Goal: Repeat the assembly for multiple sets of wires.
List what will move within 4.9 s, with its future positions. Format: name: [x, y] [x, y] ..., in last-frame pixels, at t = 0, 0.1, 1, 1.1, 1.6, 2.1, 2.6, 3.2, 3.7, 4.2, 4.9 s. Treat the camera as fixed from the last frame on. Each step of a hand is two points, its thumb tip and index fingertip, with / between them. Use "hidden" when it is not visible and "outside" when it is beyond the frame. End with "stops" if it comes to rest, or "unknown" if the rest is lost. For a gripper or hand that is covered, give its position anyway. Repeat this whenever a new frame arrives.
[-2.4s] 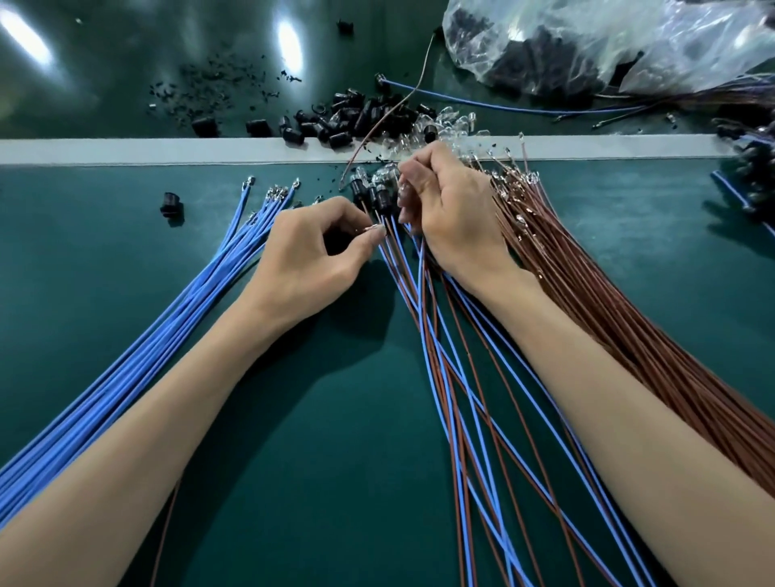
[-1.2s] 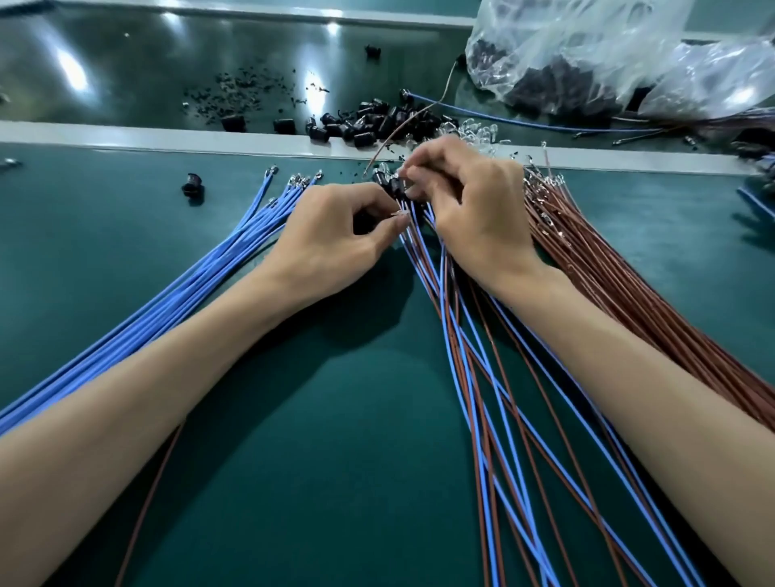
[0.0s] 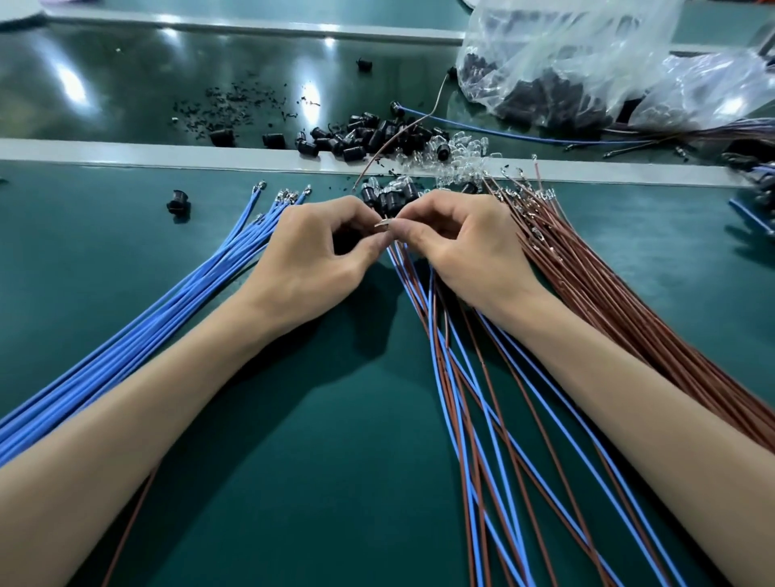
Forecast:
black lamp socket with blue and brown wires: [380, 225] [380, 222] [379, 217] [379, 217] [382, 221] [378, 226] [379, 225] [379, 221] [378, 218] [374, 214] [360, 214]
left hand: [390, 232]/[389, 235] [392, 232]/[388, 236] [387, 222]/[385, 233] [387, 223]/[386, 232] [393, 230]/[390, 233] [391, 232]/[386, 236] [400, 228]/[390, 238] [384, 219]/[385, 236] [386, 216]/[383, 234] [384, 224]/[376, 225] [377, 222]/[358, 220]
right hand: [390, 223]/[391, 226] [388, 222]/[390, 228] [389, 218]/[391, 223] [389, 218]/[390, 224] [395, 205]/[392, 195] [383, 227]/[385, 212] [383, 230]/[382, 214] [383, 216]/[385, 217] [382, 220]/[383, 213] [384, 218]/[387, 213] [377, 232]/[379, 214]

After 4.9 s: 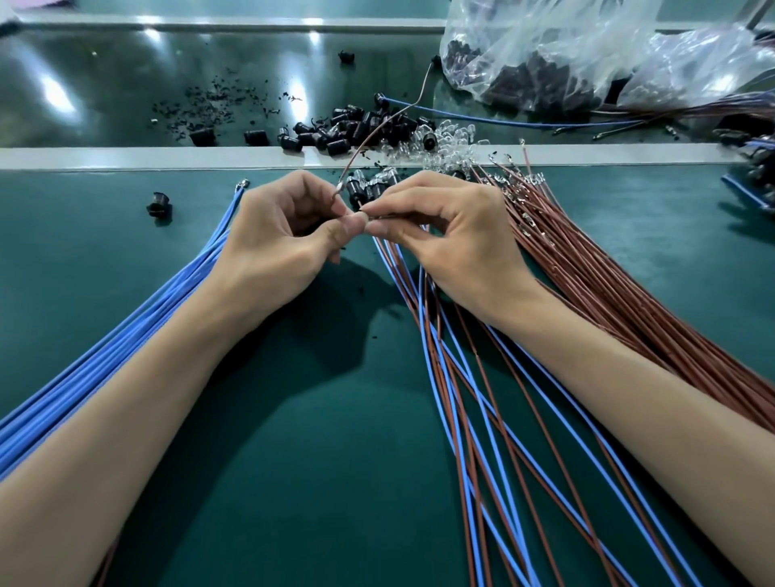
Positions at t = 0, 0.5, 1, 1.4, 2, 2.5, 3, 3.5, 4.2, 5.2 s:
black lamp socket with blue and brown wires: [349, 208] [344, 204] [347, 210] [347, 206] [349, 204] [358, 211] [362, 208] [365, 211] [369, 217] [367, 231]
left hand: [366, 216]/[346, 213] [366, 211]/[340, 209] [370, 216]/[346, 215] [372, 212]/[348, 211] [370, 212]/[349, 209] [365, 184]/[354, 191] [366, 187]/[373, 177] [363, 193]/[373, 207] [368, 202]/[378, 218] [376, 223]/[375, 245]
right hand: [367, 225]/[368, 207] [370, 215]/[367, 201] [369, 215]/[369, 205] [373, 217]/[366, 196] [375, 211]/[369, 199] [380, 208]/[375, 194] [381, 213]/[379, 196] [381, 212]/[385, 198] [384, 219]/[385, 209] [375, 237]/[373, 218]

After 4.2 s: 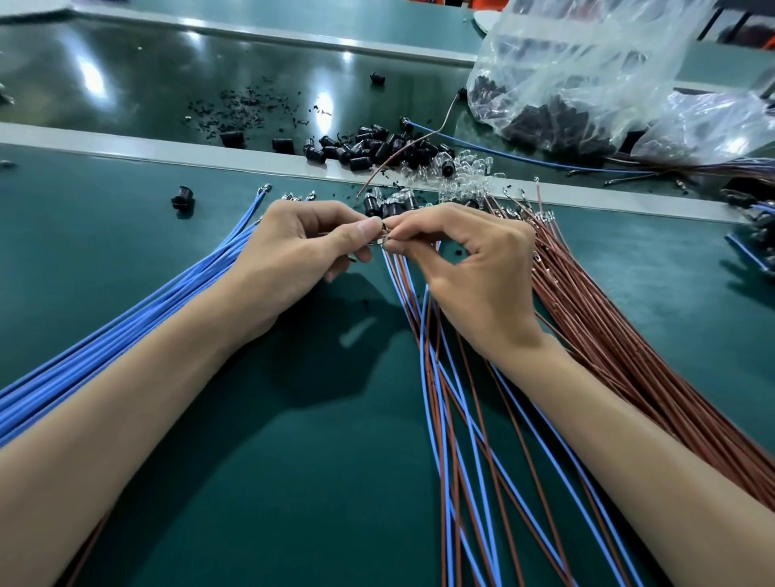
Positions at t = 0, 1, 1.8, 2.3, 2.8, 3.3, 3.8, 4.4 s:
black lamp socket with blue and brown wires: [379, 235] [375, 248] [375, 240] [373, 241] [353, 235] [360, 248] [375, 249] [395, 258]
small clear bulb: hidden hidden [395, 234] [396, 239] [416, 217] [403, 235] [399, 242] hidden
left hand: [380, 221]/[387, 237] [385, 241]/[382, 262] [376, 247]/[389, 254] [383, 246]/[397, 236] [349, 253]/[345, 282] [367, 250]/[356, 280] [372, 242]/[370, 275] [386, 257]/[381, 293]
right hand: [393, 238]/[396, 229] [382, 254]/[383, 236] [387, 239]/[386, 206] [395, 245]/[389, 224] [403, 225]/[403, 204] [395, 243]/[391, 225] [389, 249]/[389, 228] [376, 266]/[376, 254]

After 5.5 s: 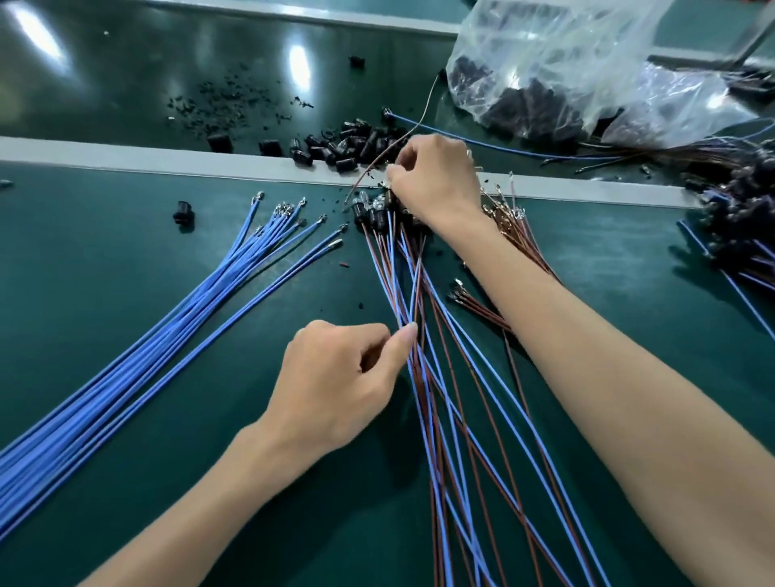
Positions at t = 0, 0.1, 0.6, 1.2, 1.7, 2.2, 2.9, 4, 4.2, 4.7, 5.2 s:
brown wire with metal terminal: hidden hidden hidden hidden hidden hidden [335, 321] [372, 231] [411, 179] [507, 149] [524, 141]
left hand: [418, 323]/[369, 375] [408, 313]/[372, 369] [390, 311]/[381, 361] [365, 254]/[369, 222] [352, 242]/[374, 243] [372, 246]/[383, 243] [353, 228]/[382, 275] [384, 252]/[389, 274] [397, 258]/[393, 269] [345, 228]/[355, 216] [365, 243]/[364, 216]
right hand: [396, 163]/[397, 166] [400, 159]/[402, 150] [397, 152]/[395, 140] [345, 234]/[368, 262] [447, 273]/[462, 259] [478, 233]/[480, 260] [353, 213]/[341, 224] [361, 245]/[351, 244] [394, 191]/[379, 197] [433, 165]/[417, 189] [405, 185]/[423, 170]

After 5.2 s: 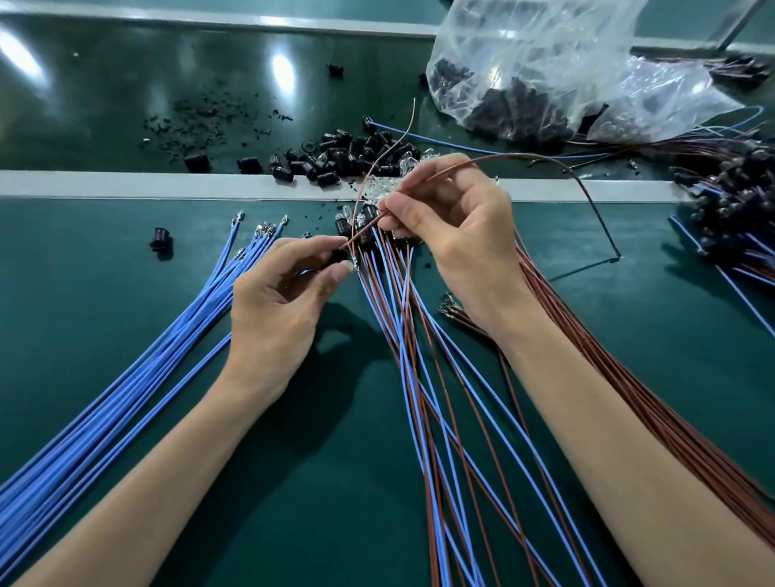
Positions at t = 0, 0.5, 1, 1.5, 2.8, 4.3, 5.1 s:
black plastic lamp socket: [339, 255] [342, 256] [361, 273] [361, 275] [378, 288] hidden hidden
brown wire with metal terminal: [506, 155] [508, 163] [498, 180] [465, 178] [380, 281] [291, 391] [311, 379]
left hand: [350, 266]/[348, 238] [354, 265]/[350, 251] [374, 280]/[371, 257] [377, 280]/[378, 277] [392, 299]/[390, 298] [280, 247]/[291, 268] [339, 260]/[344, 284]
right hand: [388, 204]/[404, 189] [381, 218]/[390, 205] [361, 243]/[364, 237] [417, 176]/[408, 205] [406, 187]/[409, 188] [309, 281]/[299, 286] [394, 192]/[443, 173]

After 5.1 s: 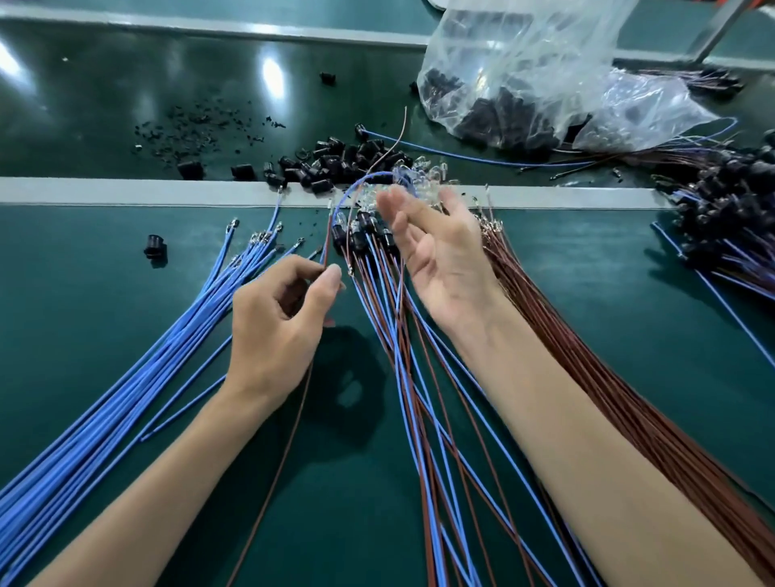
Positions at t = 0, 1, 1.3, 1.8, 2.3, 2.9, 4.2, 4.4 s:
black plastic lamp socket: hidden hidden hidden [341, 272] [347, 277] [343, 269] [355, 280] [355, 279]
brown wire with metal terminal: [306, 385] [300, 388] [299, 390] [300, 391] [297, 396] [295, 396] [287, 427] [288, 426]
blue wire with metal terminal: [357, 184] [407, 178] [424, 175] [448, 160] [441, 166] [416, 185] [337, 345] [334, 349]
left hand: [333, 267]/[338, 290] [340, 272]/[352, 292] [347, 272]/[352, 288] [349, 274]/[355, 284] [355, 278]/[359, 286] [350, 271]/[356, 282] [363, 281]/[371, 290] [366, 283]/[371, 288]
right hand: [387, 201]/[434, 181] [364, 201]/[354, 214] [374, 199]/[359, 221] [383, 188]/[374, 203] [365, 211]/[358, 227] [369, 186]/[374, 207] [354, 238]/[359, 260] [363, 213]/[366, 244]

